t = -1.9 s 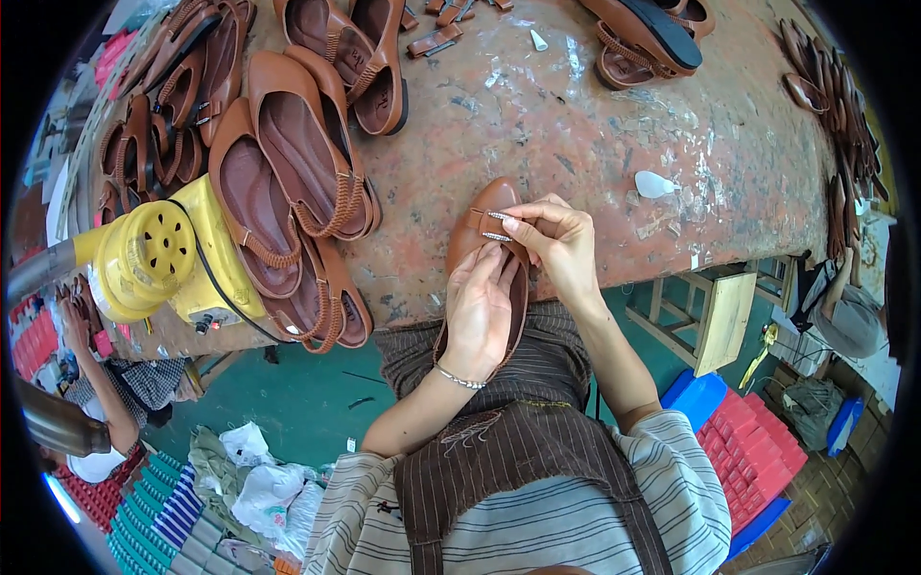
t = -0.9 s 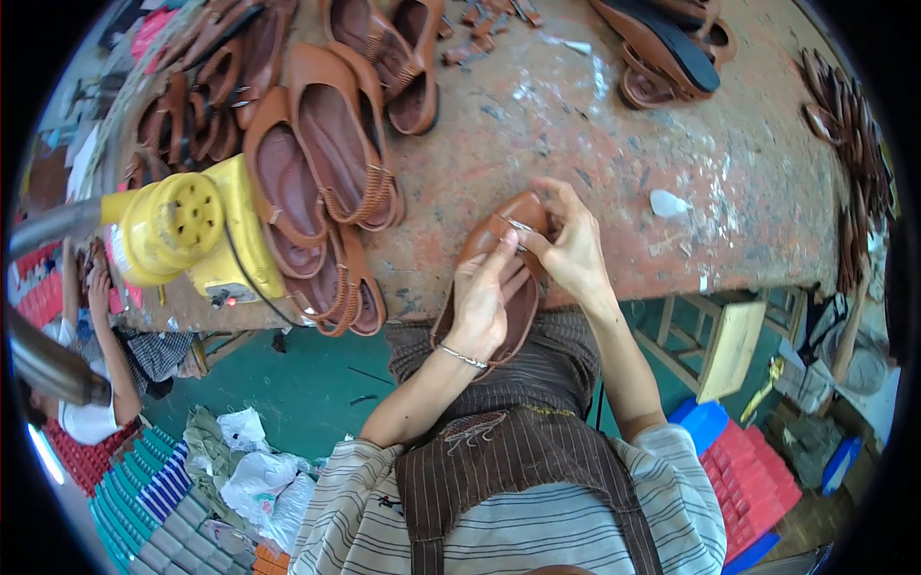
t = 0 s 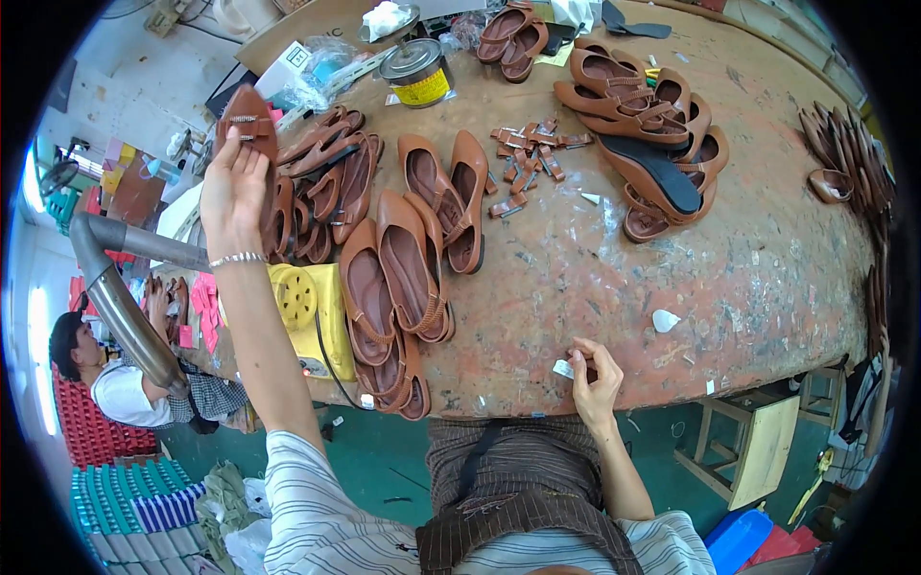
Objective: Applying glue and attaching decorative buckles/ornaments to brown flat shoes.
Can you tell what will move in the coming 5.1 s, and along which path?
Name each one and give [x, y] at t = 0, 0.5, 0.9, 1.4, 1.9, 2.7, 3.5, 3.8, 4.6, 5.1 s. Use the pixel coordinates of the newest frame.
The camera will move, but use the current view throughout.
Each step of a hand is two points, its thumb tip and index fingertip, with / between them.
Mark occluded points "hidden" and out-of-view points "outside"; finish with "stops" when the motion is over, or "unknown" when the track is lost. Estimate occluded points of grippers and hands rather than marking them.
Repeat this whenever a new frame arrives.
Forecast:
brown slingback flat shoe: [466, 201] [473, 204] [382, 134] [535, 381] [549, 393] [499, 344] [495, 350] [491, 354] stops
white cloth wad: [386, 20] [386, 20] [386, 20] [400, 24] [397, 41] [525, 126] [522, 363] [519, 319] [525, 375] [530, 367]
left hand: [226, 131]/[242, 121] [490, 197]/[474, 181] [407, 147]/[398, 127] [547, 403]/[547, 363] [556, 401]/[566, 375] [512, 364]/[499, 337] [500, 372]/[500, 326] [500, 372]/[500, 326] [499, 372]/[494, 337] [492, 373]/[487, 340]
right hand: [577, 354]/[578, 344] [582, 351]/[579, 344] [599, 234]/[592, 232] [392, 32]/[409, 18] [410, 37]/[411, 34] [478, 63]/[475, 29] [534, 356]/[522, 336] [534, 344]/[522, 324] [538, 384]/[526, 356] [540, 380]/[525, 349]

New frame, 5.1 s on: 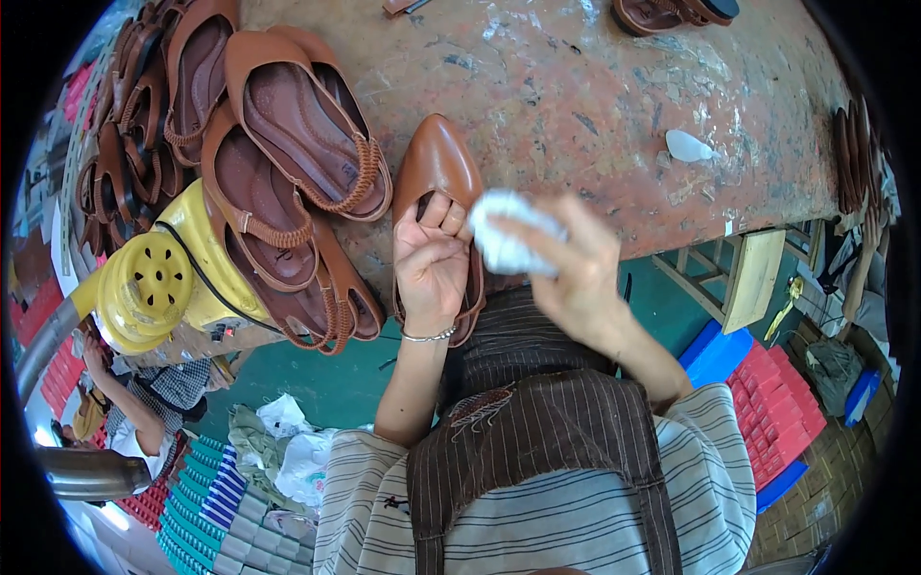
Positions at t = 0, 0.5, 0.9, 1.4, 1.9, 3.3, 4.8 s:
brown slingback flat shoe: [437, 216] [454, 208] [458, 218] [463, 220] [445, 219] [469, 243] [469, 243]
white cloth wad: [511, 233] [508, 207] outside hidden hidden hidden hidden
small white glue bottle: [688, 147] [688, 147] [688, 147] [688, 147] [688, 147] [519, 214] [524, 215]
left hand: [454, 251]/[432, 204] [470, 248]/[442, 212] [482, 234]/[455, 212] [483, 222]/[471, 208] [428, 208]/[420, 214] [496, 243]/[486, 219] [496, 243]/[485, 207]
right hand: [529, 246]/[501, 212] [547, 242]/[508, 215] unknown

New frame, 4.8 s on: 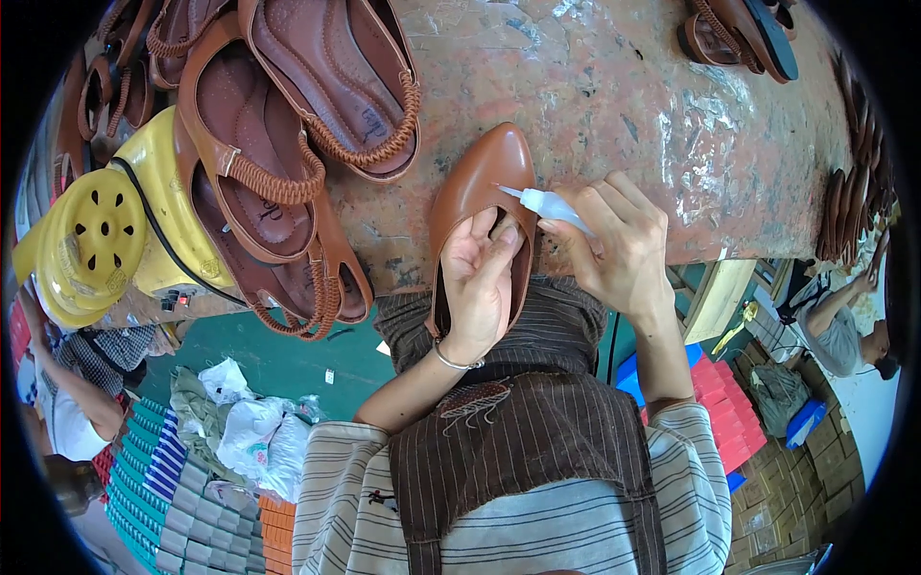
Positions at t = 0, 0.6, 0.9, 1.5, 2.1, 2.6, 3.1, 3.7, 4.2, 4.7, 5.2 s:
brown slingback flat shoe: [482, 227] [484, 224] [481, 229] [478, 233] [480, 232] [561, 323] hidden hidden hidden hidden hidden
brown slingback flat shoe: [184, 22] [184, 22] [184, 22] [184, 22] [184, 22] [184, 22] [184, 22] [366, 9] [510, 234] stops
small white glue bottle: [555, 208] [710, 142] [709, 141] [707, 141] [707, 141] [707, 141] [707, 141] [707, 141] [700, 152] [591, 208] [591, 209]
brown strap ornament with rhinestone buckle: outside outside outside [559, 104] [494, 185] [618, 330] hidden hidden hidden hidden hidden
left hand: [513, 232]/[505, 191] [501, 232]/[493, 223] [497, 232]/[488, 229] [487, 219]/[489, 225] [481, 209]/[494, 185] [588, 325]/[593, 311] unknown
right hand: [549, 221]/[567, 205] [699, 144]/[713, 131] [660, 132]/[681, 99] [573, 117]/[572, 109] [514, 186]/[529, 171] [619, 166]/[615, 147] [573, 181]/[568, 173] [673, 166]/[706, 157] [684, 147]/[688, 146] [586, 217]/[592, 192] [586, 218]/[595, 200]

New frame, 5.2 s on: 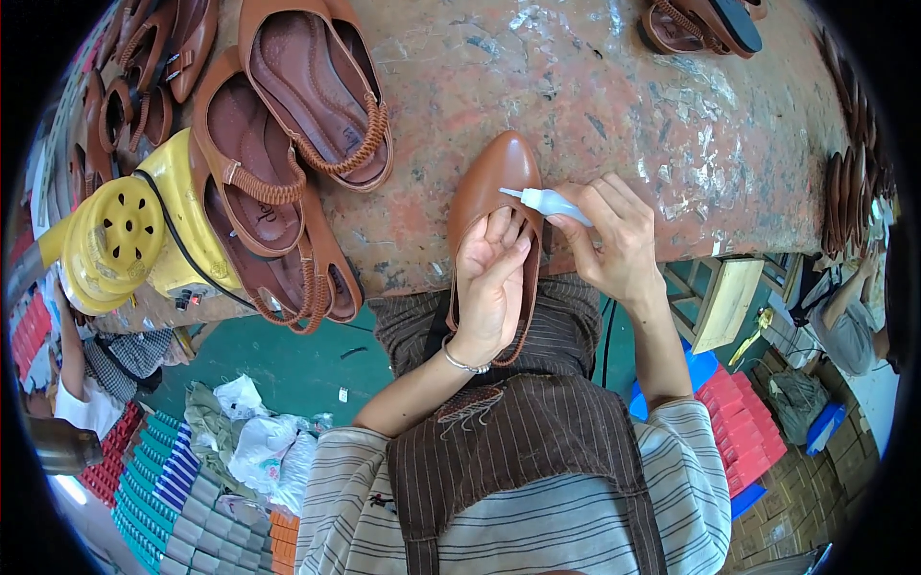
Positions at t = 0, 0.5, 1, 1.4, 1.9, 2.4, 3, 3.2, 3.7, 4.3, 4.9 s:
brown slingback flat shoe: [495, 241] [496, 241] [497, 237] [492, 239] [496, 239] [498, 240] [495, 242] [493, 239] [193, 53] hidden hidden
small white glue bottle: [557, 206] [559, 207] [673, 159] stops
brown strap ornament with rhinestone buckle: hidden hidden hidden hidden outside [513, 191] [508, 190] [516, 192] [152, 63] hidden hidden
brown slingback flat shoe: hidden hidden hidden hidden hidden hidden hidden hidden outside outside [134, 234]
left hand: [530, 241]/[511, 212] [528, 242]/[513, 198] [526, 240]/[506, 230] [515, 242]/[502, 226] [522, 233]/[497, 238] [518, 224]/[511, 181] [504, 191]/[509, 176] [504, 194]/[513, 184] [113, 154]/[127, 67] unknown
right hand: [557, 216]/[563, 197] [560, 218]/[569, 202] [667, 165]/[665, 155] [636, 177]/[658, 161] outside [535, 182]/[528, 176] [531, 187]/[552, 187] [539, 193]/[560, 194] unknown

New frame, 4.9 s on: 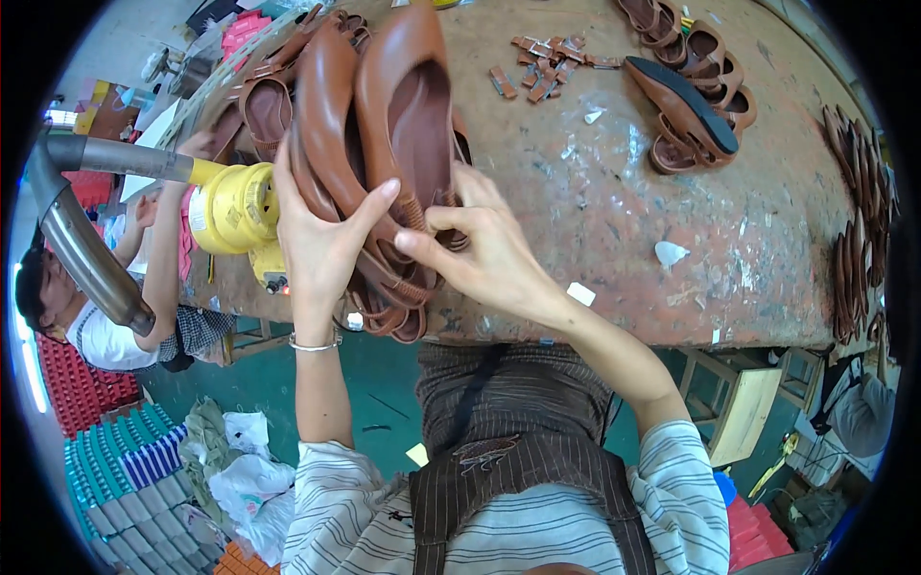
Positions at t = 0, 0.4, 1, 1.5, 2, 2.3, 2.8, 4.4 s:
small white glue bottle: [669, 253] [669, 253] [669, 253] [666, 253] [572, 281] [563, 282] [561, 282] [667, 241]
brown slingback flat shoe: [406, 122] [400, 158] [549, 264] [552, 253] [518, 291] [515, 292] stops
brown slingback flat shoe: [334, 129] [347, 179] [387, 187] stops
brown slingback flat shoe: [319, 194] [354, 244] [359, 237] stops
left hand: [389, 184]/[296, 135] [368, 201]/[314, 172] [546, 322]/[551, 296] [567, 259]/[556, 239] [533, 305]/[530, 285] [533, 310]/[530, 288] [535, 304]/[526, 298] [525, 304]/[519, 302]
right hand: [402, 250]/[432, 224] [436, 169]/[445, 148] [583, 322]/[587, 301] [650, 250]/[669, 238] [564, 297]/[572, 277] [561, 298]/[571, 280] [563, 298]/[568, 279] [590, 202]/[591, 175]

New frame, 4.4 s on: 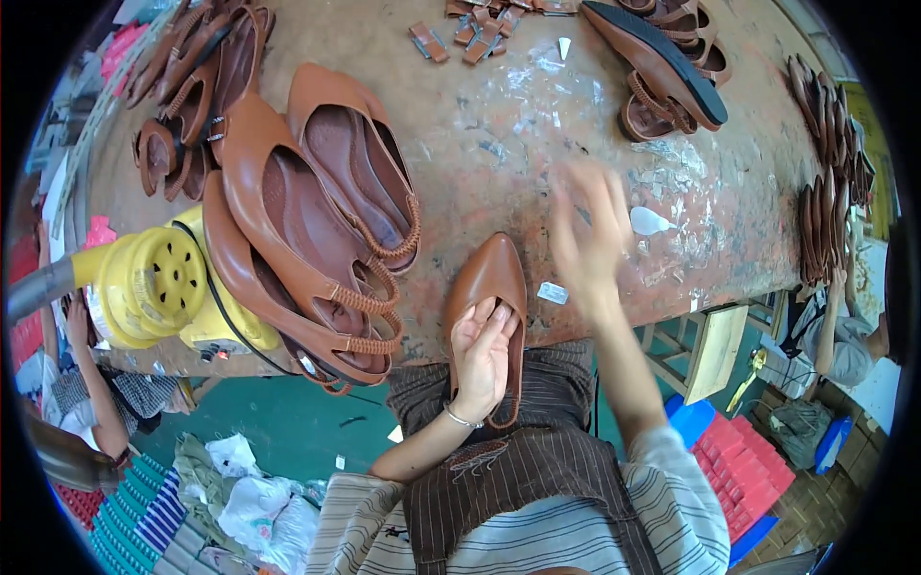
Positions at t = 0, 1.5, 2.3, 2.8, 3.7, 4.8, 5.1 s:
small white glue bottle: [649, 221] [649, 221] [649, 221] [649, 221] [668, 235] [664, 235] [652, 242]
brown strap ornament with rhinestone buckle: hidden [496, 274] [526, 391] hidden hidden hidden hidden
brown slingback flat shoe: [486, 319] [488, 317] [546, 371] hidden hidden hidden hidden
brown slingback flat shoe: [299, 208] [299, 208] [299, 208] [299, 208] [463, 108] [489, 204] [490, 306]
left hand: [497, 313]/[490, 312] [493, 296]/[497, 276] [488, 387]/[501, 295] [327, 138]/[275, 91] [483, 240]/[492, 219] [515, 308]/[510, 284] [514, 407]/[509, 383]
right hand: [564, 186]/[568, 155] [517, 268]/[515, 264] [588, 273]/[587, 274] [632, 276]/[643, 273] [652, 229]/[653, 223] [651, 232]/[655, 227] [640, 242]/[646, 227]

